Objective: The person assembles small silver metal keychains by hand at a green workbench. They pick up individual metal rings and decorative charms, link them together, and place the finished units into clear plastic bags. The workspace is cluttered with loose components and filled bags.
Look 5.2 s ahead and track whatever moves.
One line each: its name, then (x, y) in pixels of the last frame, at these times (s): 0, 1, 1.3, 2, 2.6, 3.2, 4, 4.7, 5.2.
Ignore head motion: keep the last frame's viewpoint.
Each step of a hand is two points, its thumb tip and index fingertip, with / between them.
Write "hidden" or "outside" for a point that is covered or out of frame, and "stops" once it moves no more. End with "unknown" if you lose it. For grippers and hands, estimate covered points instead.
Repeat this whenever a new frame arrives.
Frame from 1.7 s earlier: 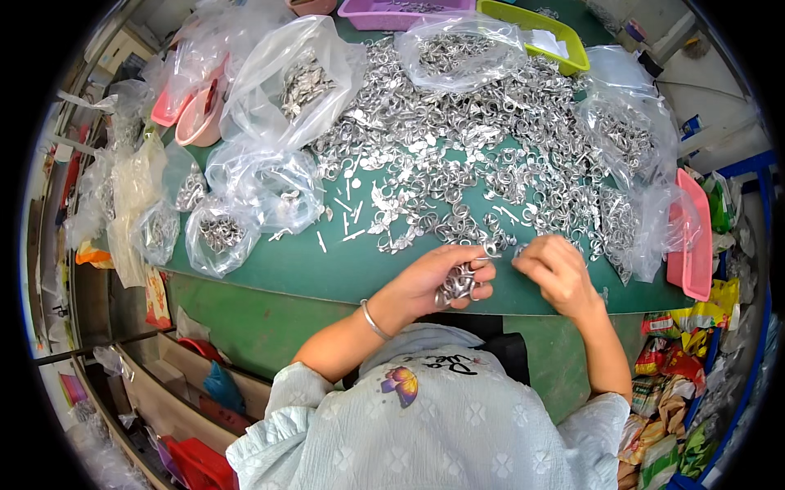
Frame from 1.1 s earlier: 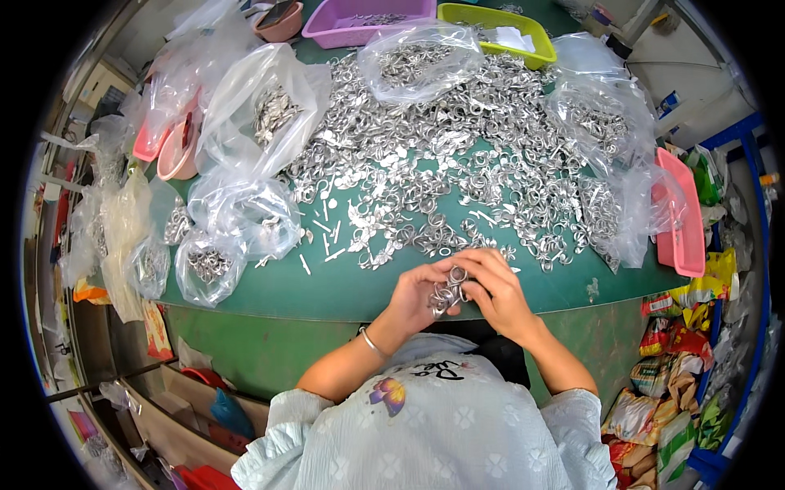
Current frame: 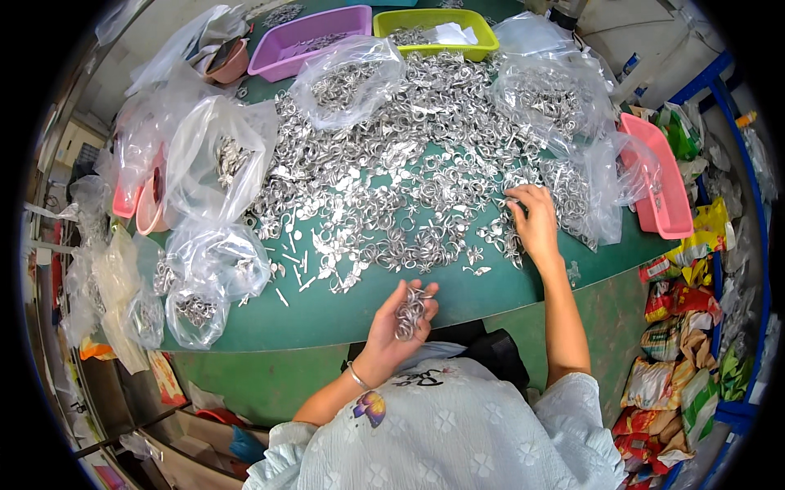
bunch of silver metal rings: (410, 314) (419, 311) (427, 314) (421, 318) (422, 320) (425, 319) (424, 305) (417, 263) (411, 267)
small cluster of linked silver rings: hidden hidden hidden hidden hidden hidden (474, 210) (447, 241) (448, 248)
left hand: (398, 281)/(415, 282) (428, 290)/(427, 282) (437, 293)/(437, 287) (428, 291)/(432, 289) (430, 297)/(434, 290) (432, 297)/(437, 291) (430, 276)/(437, 265) (439, 255)/(436, 247) (438, 263)/(439, 260)
right hand: (512, 203)/(511, 198) (473, 233)/(470, 214) (440, 214)/(447, 181) (498, 179)/(503, 176) (483, 167)/(489, 161) (511, 178)/(511, 167) (480, 208)/(470, 213) (458, 237)/(452, 234) (461, 242)/(463, 239)

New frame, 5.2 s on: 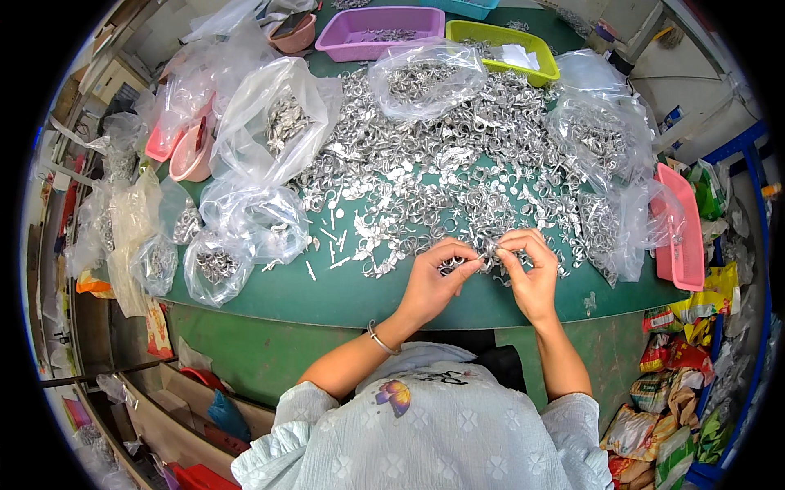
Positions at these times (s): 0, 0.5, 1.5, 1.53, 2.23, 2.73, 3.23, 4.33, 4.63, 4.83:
bunch of silver metal rings: (450, 266) (455, 276) (442, 275) (442, 274) (448, 293) (395, 230) (463, 304) (447, 311) (453, 316) (451, 317)
small cluster of linked silver rings: (488, 255) (491, 261) (487, 266) (487, 264) (487, 271) (511, 257) hidden hidden hidden hidden
left hand: (476, 266)/(477, 264) (479, 272)/(479, 263) (468, 269)/(471, 263) (468, 268)/(470, 263) (464, 256)/(472, 262) (421, 219)/(425, 209) (477, 270)/(488, 279) (452, 285)/(469, 285) (457, 294)/(465, 292) (456, 294)/(466, 292)
right hand: (501, 251)/(504, 249) (505, 256)/(512, 258) (498, 271)/(495, 255) (495, 273)/(492, 254) (498, 275)/(493, 264) (515, 256)/(503, 245) (530, 227)/(546, 207) (541, 220)/(545, 212) (550, 221)/(549, 215) (560, 219)/(563, 214)

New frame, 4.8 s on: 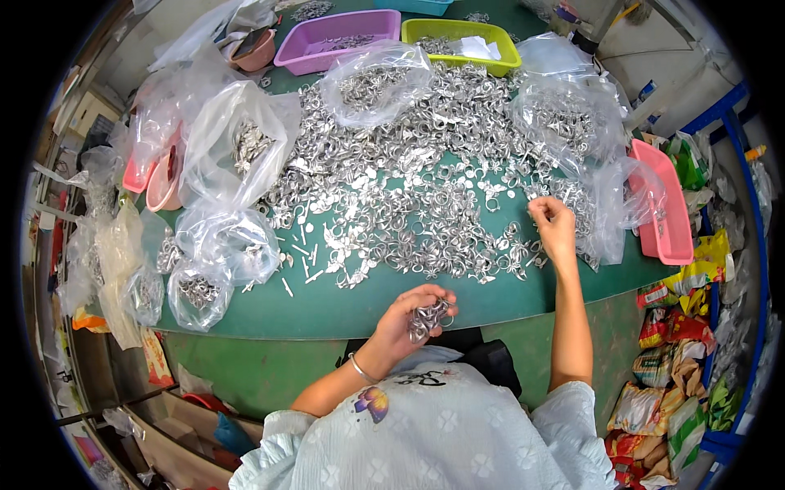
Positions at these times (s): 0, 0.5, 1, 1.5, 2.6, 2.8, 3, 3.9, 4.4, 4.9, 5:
bunch of silver metal rings: (427, 320) (427, 320) (431, 300) (438, 280) (423, 277) (425, 278) (428, 280) (428, 285) (417, 276) (418, 290) (417, 289)
small cluster of linked silver rings: hidden (524, 209) (492, 232) (461, 263) (459, 264) (455, 264) (453, 262) (455, 261) (456, 268) (459, 283) (461, 283)
left hand: (430, 296)/(440, 294) (431, 297)/(442, 295) (447, 291)/(452, 278) (453, 272)/(448, 258) (450, 278)/(449, 264) (453, 279)/(447, 264) (452, 274)/(444, 257) (448, 277)/(446, 260) (444, 278)/(444, 262) (442, 285)/(445, 278) (440, 286)/(443, 284)
right hand: (533, 208)/(536, 202) (531, 205)/(526, 200) (499, 229)/(494, 223) (472, 269)/(471, 257) (456, 273)/(456, 253) (455, 272)/(452, 252) (456, 267)/(454, 248) (464, 261)/(463, 259) (469, 258)/(466, 265) (470, 269)/(468, 274) (468, 272)/(467, 274)

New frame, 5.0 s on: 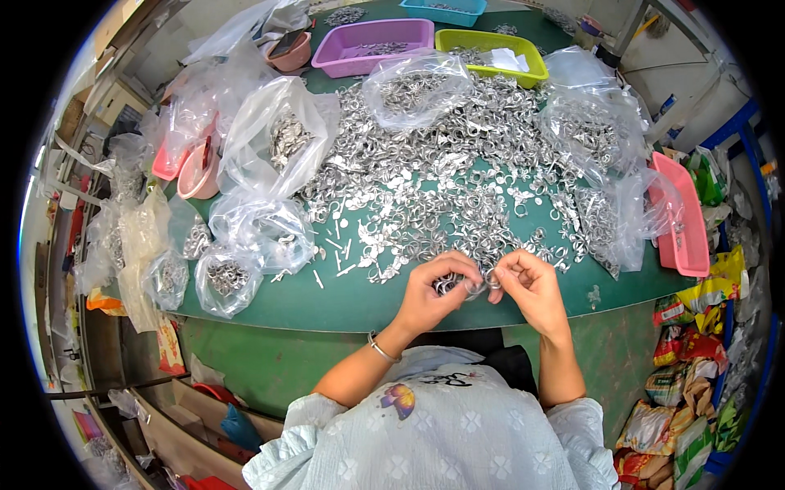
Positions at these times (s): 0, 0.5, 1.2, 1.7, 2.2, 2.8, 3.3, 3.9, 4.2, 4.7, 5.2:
bunch of silver metal rings: (449, 284) (446, 298) (440, 312) (435, 312) (442, 316) (448, 313) (446, 314) (438, 314) (436, 312) (428, 312) (427, 311)
silver metal ring: hidden hidden hidden hidden hidden (483, 269) (478, 254) hidden hidden hidden hidden
left hand: (471, 282)/(473, 281) (451, 279)/(462, 274) (438, 285)/(452, 288) (438, 286)/(449, 287) (443, 285)/(456, 288) (448, 282)/(466, 286) (444, 288)/(462, 285) (435, 287)/(451, 292) (431, 279)/(443, 295) (412, 274)/(431, 298) (408, 271)/(431, 295)
right hand: (498, 270)/(496, 273) (519, 237)/(527, 226) (555, 210)/(556, 208) (566, 194)/(571, 182) (513, 214)/(512, 209) (490, 271)/(485, 276) (482, 255)/(485, 249) (444, 268)/(435, 240) (501, 222)/(497, 210) (428, 240)/(423, 212) (529, 176)/(514, 178)

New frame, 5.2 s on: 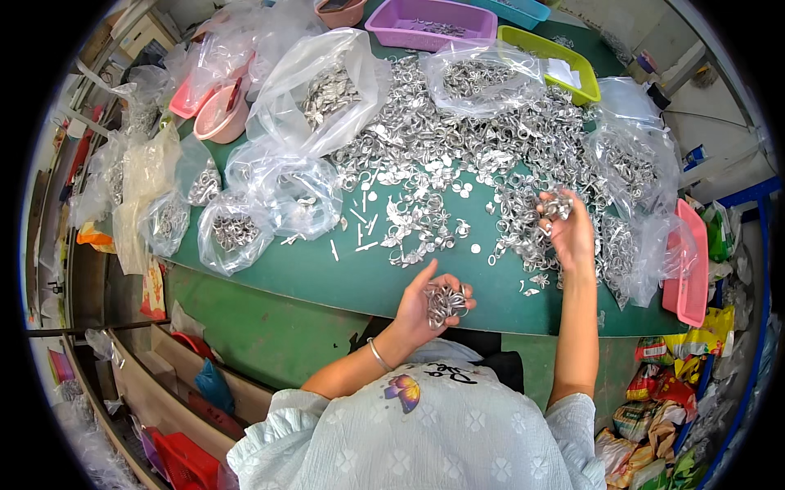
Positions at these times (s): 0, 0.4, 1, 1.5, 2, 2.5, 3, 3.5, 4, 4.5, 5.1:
bunch of silver metal rings: (444, 304) (445, 307) (444, 312) (450, 319) (454, 321) (462, 320) (473, 291) (471, 303) (471, 308) stops
left hand: (431, 259)/(452, 289) (440, 267)/(452, 292) (445, 275)/(450, 297) (456, 289)/(464, 305) (461, 293)/(468, 308) (467, 298)/(478, 300) (467, 259)/(493, 261) (468, 270)/(480, 281) (469, 280)/(477, 292) (462, 278)/(476, 287) (469, 281)/(474, 290)
right hand: (567, 193)/(552, 190) (511, 214)/(538, 195) (498, 234)/(510, 211) (499, 230)/(503, 214) (479, 253)/(484, 230) (570, 214)/(574, 213) (558, 195)/(561, 197) (571, 238)/(577, 229) (526, 267)/(553, 248) (590, 263)/(593, 254) (594, 253)/(592, 247)

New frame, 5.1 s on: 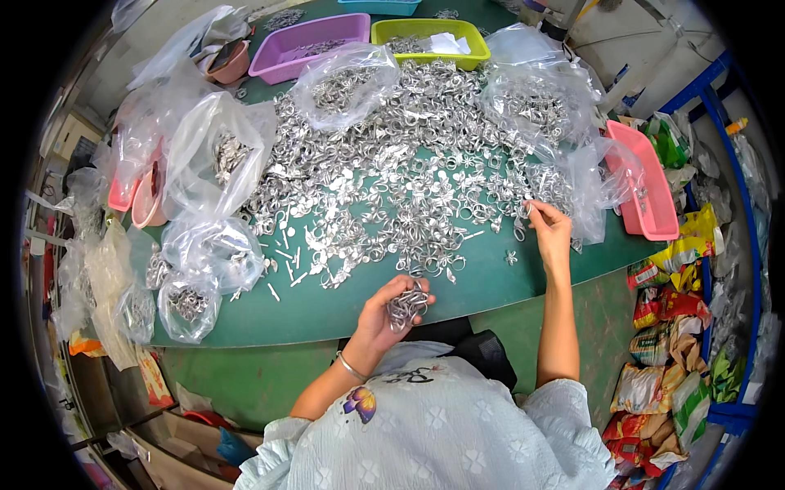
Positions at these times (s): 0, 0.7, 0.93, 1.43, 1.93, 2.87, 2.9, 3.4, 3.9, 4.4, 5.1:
bunch of silver metal rings: (406, 307) (415, 306) (424, 301) (429, 295) (431, 294) (422, 291) (423, 291) (422, 286) (321, 297) (239, 338) (299, 318)
silver metal ring: (526, 209) (506, 212) (475, 248) hidden hidden hidden hidden hidden hidden hidden hidden
left hand: (399, 280)/(408, 287) (409, 279)/(422, 283) (418, 272)/(439, 266) (422, 269)/(447, 264) (423, 268)/(444, 262) (411, 266)/(433, 260) (412, 265)/(434, 260) (408, 258)/(432, 255) (300, 277)/(313, 266) (220, 330)/(222, 316) (278, 302)/(286, 289)
right hand: (529, 207)/(526, 202) (508, 212)/(504, 212) (481, 235)/(471, 240) (524, 227)/(526, 221) (462, 268)/(460, 259) (477, 246)/(474, 236) (470, 253)/(466, 243) (463, 256)/(456, 246) (468, 242)/(458, 241) (463, 242)/(453, 242) (457, 260)/(449, 259)

